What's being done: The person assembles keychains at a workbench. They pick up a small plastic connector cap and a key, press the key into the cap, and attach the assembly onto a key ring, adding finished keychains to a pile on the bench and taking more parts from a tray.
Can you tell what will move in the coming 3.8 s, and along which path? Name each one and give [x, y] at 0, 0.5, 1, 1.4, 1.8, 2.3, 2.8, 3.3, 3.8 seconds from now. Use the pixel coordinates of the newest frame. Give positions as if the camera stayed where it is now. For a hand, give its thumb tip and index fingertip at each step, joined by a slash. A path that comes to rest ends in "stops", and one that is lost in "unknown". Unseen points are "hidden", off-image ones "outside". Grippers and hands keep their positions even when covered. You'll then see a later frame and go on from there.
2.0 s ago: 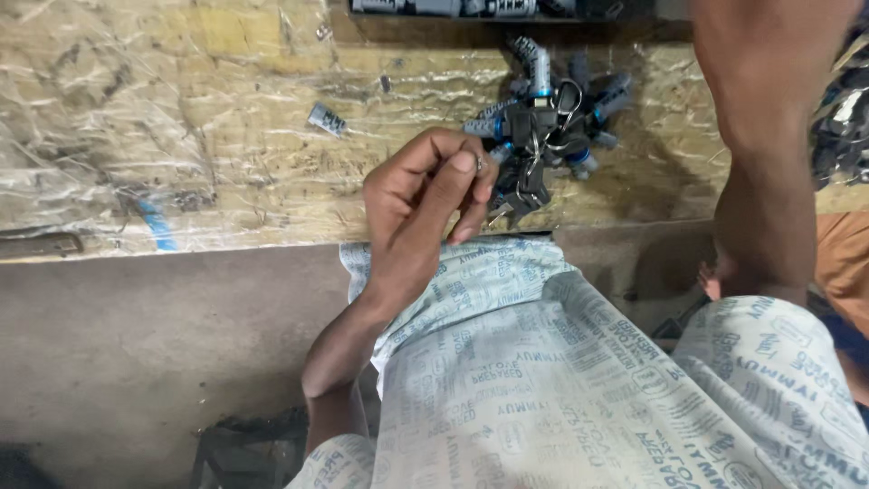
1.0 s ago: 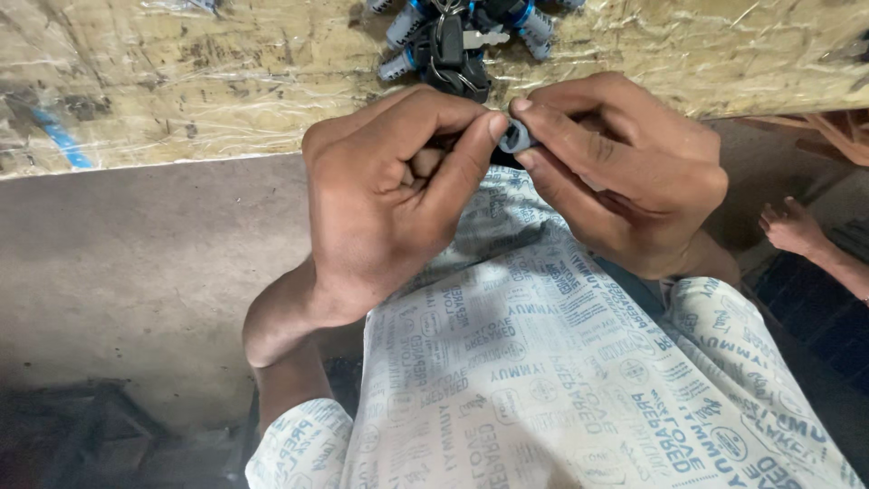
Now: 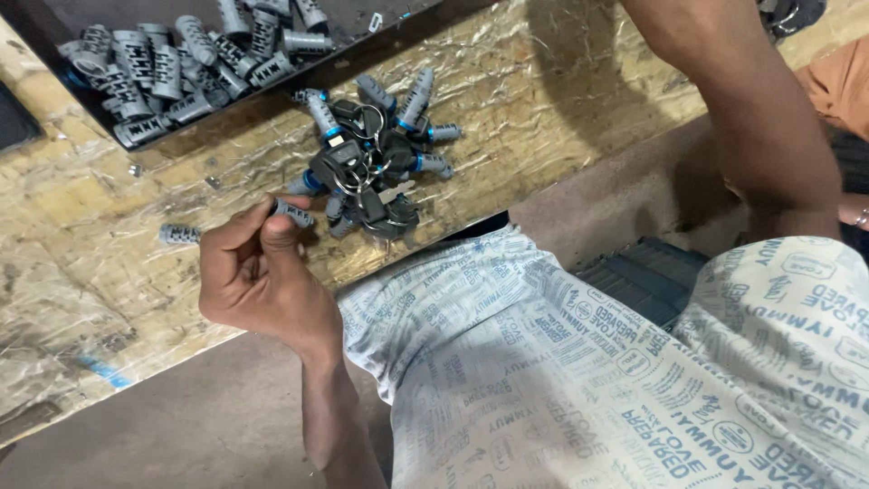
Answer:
grey slotted lock cylinder: [293, 213] [279, 222] [375, 259] [455, 279] [470, 284] [411, 282] [352, 279] [344, 247] [377, 234]
blue round cap: hidden hidden hidden [471, 273] [477, 268] [418, 271] [358, 274] [351, 241] [363, 244]
black-headed keys on a ring: [382, 213] [382, 213] [382, 213] [382, 213] [382, 213] [382, 213] [382, 213] [404, 229] [413, 255]
left hand: [275, 210]/[271, 210] [261, 223]/[256, 221] [365, 257]/[353, 244] [455, 272]/[446, 262] [467, 289]/[460, 284] [461, 300]/[457, 272] [356, 279]/[362, 257] [354, 247]/[349, 217] [367, 242]/[358, 225]

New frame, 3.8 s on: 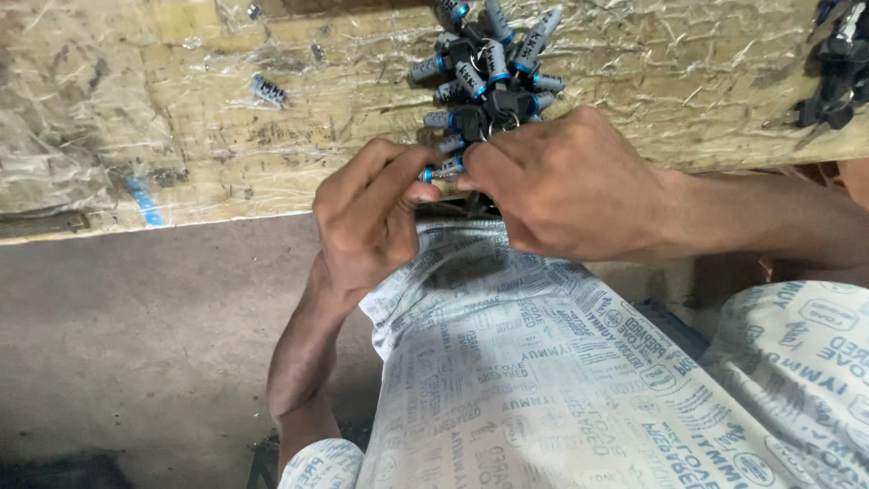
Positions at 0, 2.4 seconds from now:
left hand: [431, 173]/[432, 152] [374, 114]/[381, 112]

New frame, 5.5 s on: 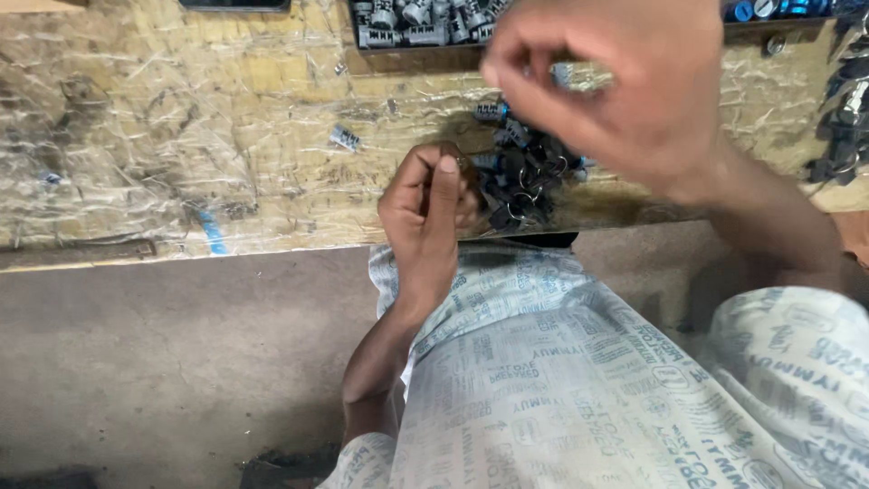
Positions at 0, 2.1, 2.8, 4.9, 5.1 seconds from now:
grey slotted lock cylinder: hidden hidden [558, 209] [412, 164] [414, 167]
tiny metal shutter piece: [459, 162] [481, 170] [550, 204] hidden hidden
left hand: [450, 161]/[465, 169] [468, 164]/[489, 178] [536, 202]/[533, 212] [405, 162]/[394, 159] [403, 164]/[393, 161]

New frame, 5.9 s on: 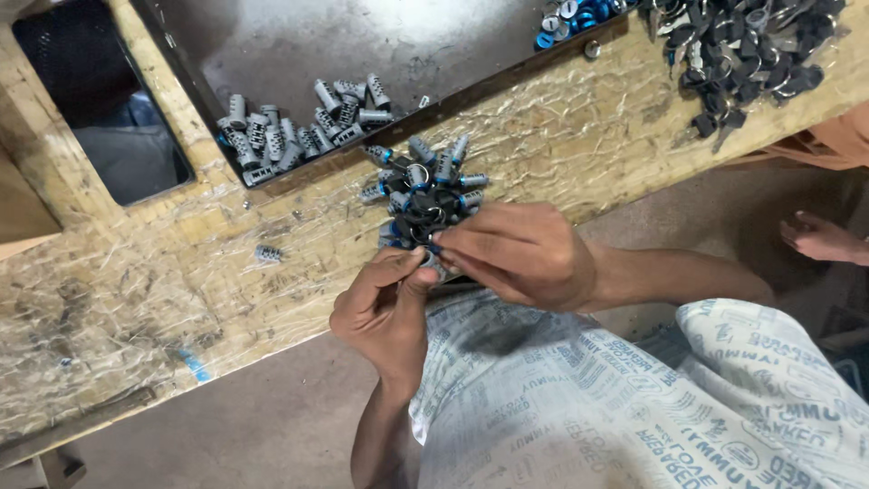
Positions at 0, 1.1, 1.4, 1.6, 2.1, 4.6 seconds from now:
grey slotted lock cylinder: [426, 258] [473, 351] [384, 328] [368, 321] [397, 287] [355, 220]
blue round cap: [434, 247] [489, 338] [389, 320] [375, 311] [408, 281] [367, 224]
black-headed keys on a ring: [430, 265] [430, 265] [430, 265] [435, 260] [459, 260] [386, 230]
left hand: [428, 265]/[416, 259] [493, 335]/[497, 318] [401, 316]/[390, 307] [390, 305]/[380, 294] [418, 284]/[417, 268] [424, 256]/[435, 250]
right hand: [455, 247]/[449, 230] [518, 328]/[510, 326] [439, 296]/[395, 291] [449, 278]/[444, 252] [449, 244]/[461, 231] [439, 245]/[426, 235]

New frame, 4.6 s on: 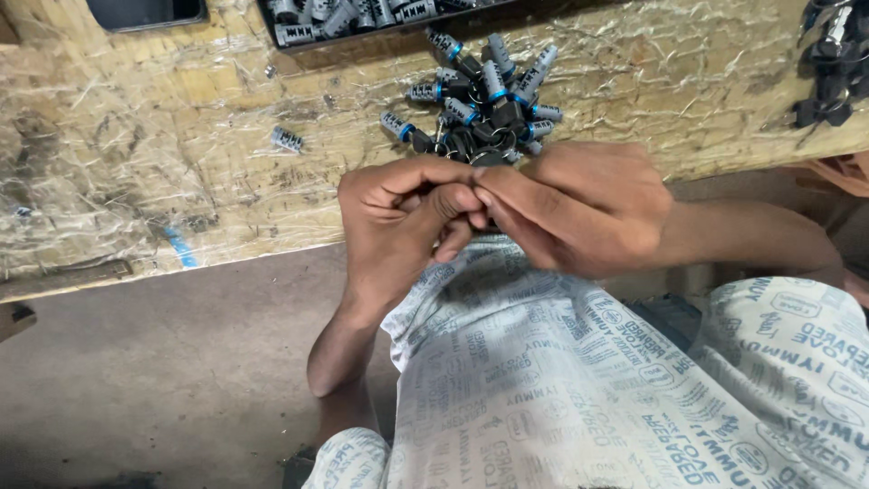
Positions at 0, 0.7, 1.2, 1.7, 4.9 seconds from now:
tiny metal shutter piece: hidden [360, 157] [476, 178] [506, 194] hidden
left hand: [466, 186]/[478, 183] [349, 161]/[356, 157] [446, 176]/[457, 180] [490, 189]/[493, 189] [365, 150]/[376, 153]

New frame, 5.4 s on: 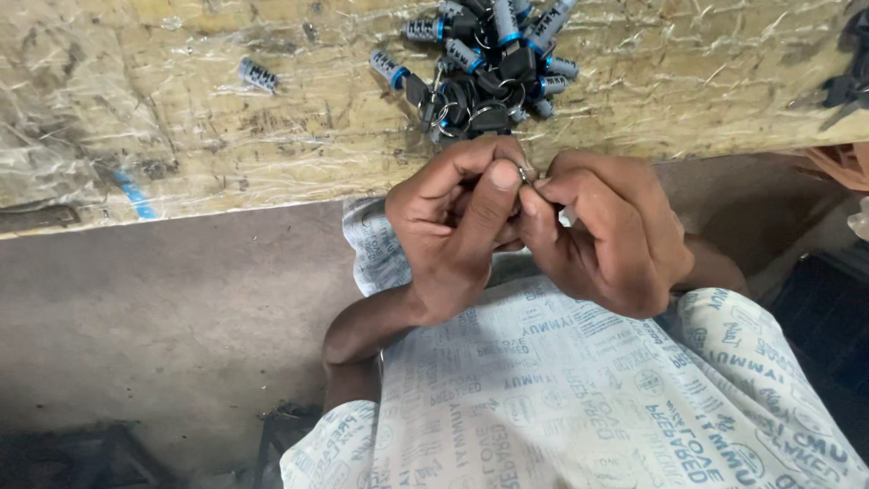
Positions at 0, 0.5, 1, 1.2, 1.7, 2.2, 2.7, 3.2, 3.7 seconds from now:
grey slotted lock cylinder: hidden hidden hidden hidden hidden [503, 40] [506, 167] [510, 168] [509, 181]
tiny metal shutter piece: [523, 174] [510, 181] [486, 174] [477, 169] [454, 158] [431, 146] [483, 170] hidden hidden
left hand: [499, 173]/[517, 173] [491, 183]/[510, 187] [472, 174]/[487, 168] [467, 158]/[470, 151] [391, 123]/[407, 128] [412, 139]/[435, 161] [461, 165]/[473, 188] [480, 159]/[473, 178] [484, 171]/[471, 192]
right hand: [532, 170]/[558, 174] [518, 177]/[548, 181] [507, 166]/[506, 159] [491, 159]/[478, 141] unknown

